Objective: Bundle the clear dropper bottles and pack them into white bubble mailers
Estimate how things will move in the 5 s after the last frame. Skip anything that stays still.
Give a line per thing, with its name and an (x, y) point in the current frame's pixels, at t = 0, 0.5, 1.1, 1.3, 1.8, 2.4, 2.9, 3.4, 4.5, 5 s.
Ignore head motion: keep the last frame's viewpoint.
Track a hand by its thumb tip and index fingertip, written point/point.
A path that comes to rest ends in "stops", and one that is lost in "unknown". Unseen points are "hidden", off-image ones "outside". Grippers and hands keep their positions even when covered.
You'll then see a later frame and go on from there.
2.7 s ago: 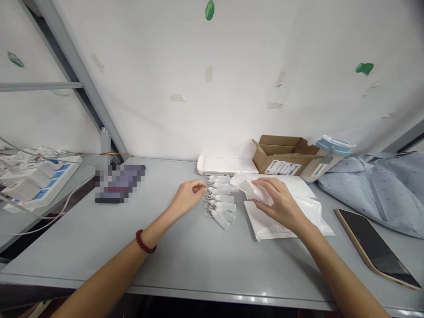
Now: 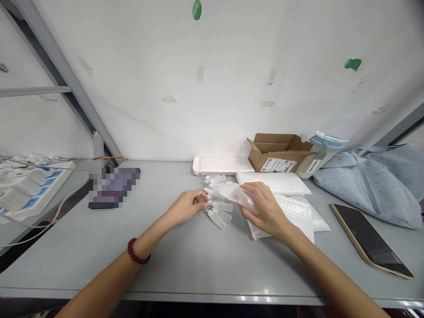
white bubble mailer: (270, 208) (270, 208) (270, 210) (270, 210) (274, 216) (279, 219) (276, 218) (275, 218) (253, 210) (270, 194)
clear dropper bottle: (221, 205) (214, 195) (222, 194) (223, 195) (227, 202) hidden hidden hidden hidden hidden
left hand: (208, 203)/(208, 205) (201, 185)/(199, 188) (209, 188)/(209, 190) (213, 193)/(214, 195) (219, 200)/(224, 199) (223, 204)/(227, 202) (223, 199)/(225, 204) (224, 204)/(229, 209) (223, 205)/(225, 204) (205, 204)/(206, 204)
right hand: (243, 205)/(239, 189) (242, 206)/(239, 190) (240, 210)/(235, 193) (240, 210)/(234, 193) (239, 211)/(233, 195) (237, 213)/(235, 194) (231, 218)/(232, 191) (241, 214)/(239, 217) (231, 228)/(231, 189) (253, 191)/(262, 173)

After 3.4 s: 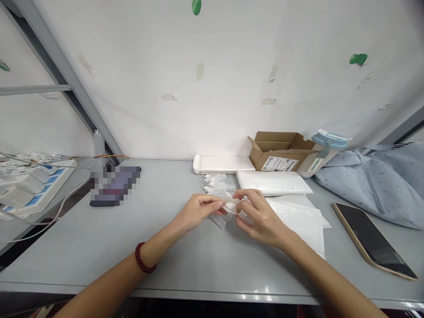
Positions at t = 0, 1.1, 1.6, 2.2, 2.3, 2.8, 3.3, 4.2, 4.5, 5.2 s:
white bubble mailer: (276, 217) (253, 209) (271, 193) (267, 193) (268, 194) (266, 196) (267, 198) (256, 206) (256, 205) (253, 209)
clear dropper bottle: hidden hidden (217, 190) (217, 190) (217, 190) (217, 190) (211, 182) (221, 196) (219, 196) hidden
left hand: (224, 203)/(228, 207) (223, 204)/(225, 203) (205, 203)/(206, 203) (204, 193)/(205, 192) (204, 193)/(205, 192) (205, 192)/(206, 195) (194, 176)/(193, 181) (213, 195)/(218, 194) (212, 196)/(215, 193) (216, 201)/(220, 204)
right hand: (241, 213)/(239, 215) (231, 226)/(231, 188) (253, 190)/(262, 171) (248, 194)/(255, 175) (248, 194)/(254, 176) (246, 196)/(250, 178) (245, 198)/(247, 180) (240, 207)/(237, 194) (240, 208)/(237, 193) (239, 213)/(234, 197)

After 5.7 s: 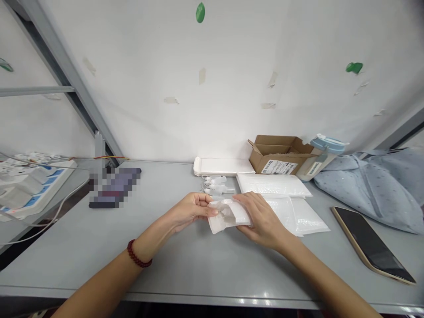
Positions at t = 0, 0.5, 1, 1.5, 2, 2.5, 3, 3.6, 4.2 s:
white bubble mailer: (252, 214) (253, 217) (244, 209) (254, 209) (278, 198) (293, 218) (302, 218) (296, 217) (293, 212)
left hand: (221, 215)/(216, 210) (228, 215)/(217, 220) (222, 202)/(225, 202) (217, 194)/(219, 204) (235, 205)/(236, 212) (260, 227)/(251, 210) (251, 230)/(260, 219) (278, 230)/(287, 217) (279, 229)/(284, 221)
right hand: (237, 220)/(232, 201) (231, 225)/(224, 206) (240, 209)/(226, 199) (243, 208)/(229, 201) (252, 198)/(251, 202) (258, 206)/(259, 202) (260, 209)/(259, 201) (263, 202)/(261, 207) (258, 201)/(257, 206)

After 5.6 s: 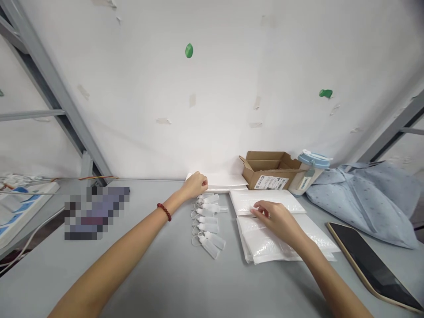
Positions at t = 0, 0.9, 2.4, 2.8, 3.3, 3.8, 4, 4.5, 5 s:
white bubble mailer: (219, 180) (239, 202) (268, 214) (266, 213) (262, 217) (253, 223) (249, 226) (264, 214) (269, 213)
clear dropper bottle: (216, 239) (216, 239) (216, 239) (212, 235) (209, 204) (214, 219) hidden hidden hidden
left hand: (205, 184)/(206, 188) (194, 200)/(197, 197) (194, 226)/(199, 224) (201, 230)/(203, 233) (199, 209)/(201, 209) (208, 221)/(211, 221) (215, 225)/(219, 227) (194, 203)/(199, 200) (199, 200)/(202, 198)
right hand: (253, 208)/(254, 211) (253, 214)/(243, 213) (251, 215)/(245, 201) (251, 216)/(244, 202) (247, 220)/(240, 204) (243, 227)/(233, 209) (240, 232)/(230, 215) (250, 217)/(245, 199) (251, 216)/(247, 200)

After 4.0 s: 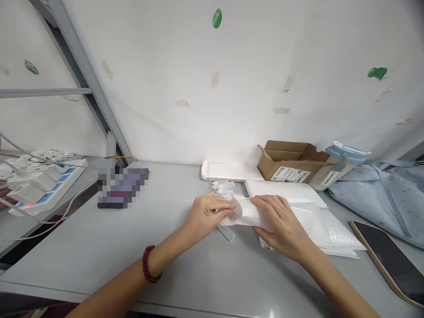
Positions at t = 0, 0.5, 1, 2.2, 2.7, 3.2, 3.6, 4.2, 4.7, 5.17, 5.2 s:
white bubble mailer: (269, 215) (285, 204) (289, 204) (288, 206) (277, 206) (275, 207) (279, 209) (284, 204) (283, 206) (276, 214) (275, 214)
clear dropper bottle: hidden (225, 187) (227, 186) (228, 188) (238, 191) (240, 195) hidden hidden hidden hidden hidden
clear dropper bottle: hidden hidden hidden hidden hidden hidden hidden (225, 186) (226, 186) (239, 208) (239, 208)
left hand: (233, 210)/(238, 212) (210, 188)/(215, 186) (215, 185)/(217, 185) (216, 178)/(216, 182) (224, 184)/(226, 189) (225, 190)/(228, 194) (232, 196)/(244, 197) (216, 183)/(215, 185) (211, 184)/(208, 186) (231, 210)/(235, 215) (233, 211)/(238, 216)
right hand: (258, 219)/(249, 201) (269, 206)/(266, 188) (271, 205)/(268, 188) (269, 205)/(266, 190) (266, 211)/(260, 194) (264, 212)/(259, 195) (265, 211)/(260, 195) (269, 206)/(265, 189) (267, 206)/(262, 191) (260, 217)/(251, 200) (260, 217)/(251, 200)

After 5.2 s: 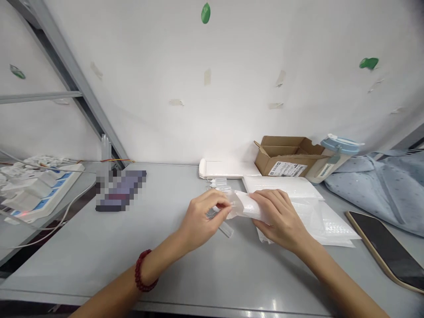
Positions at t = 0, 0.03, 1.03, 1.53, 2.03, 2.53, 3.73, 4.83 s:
white bubble mailer: (273, 208) (273, 209) (291, 213) (259, 210) (269, 208) (278, 204) (304, 222) (304, 222)
left hand: (229, 207)/(232, 212) (230, 208)/(235, 213) (231, 209)/(240, 204) (229, 206)/(225, 223) (238, 229)/(248, 214) (235, 213)/(245, 211) (219, 172)/(221, 171) (210, 166)/(209, 169)
right hand: (258, 212)/(248, 196) (258, 213)/(248, 196) (290, 223)/(329, 209) (258, 210)/(250, 195) (267, 213)/(245, 203) (260, 208)/(251, 207) (278, 196)/(262, 187) (276, 196)/(262, 187)

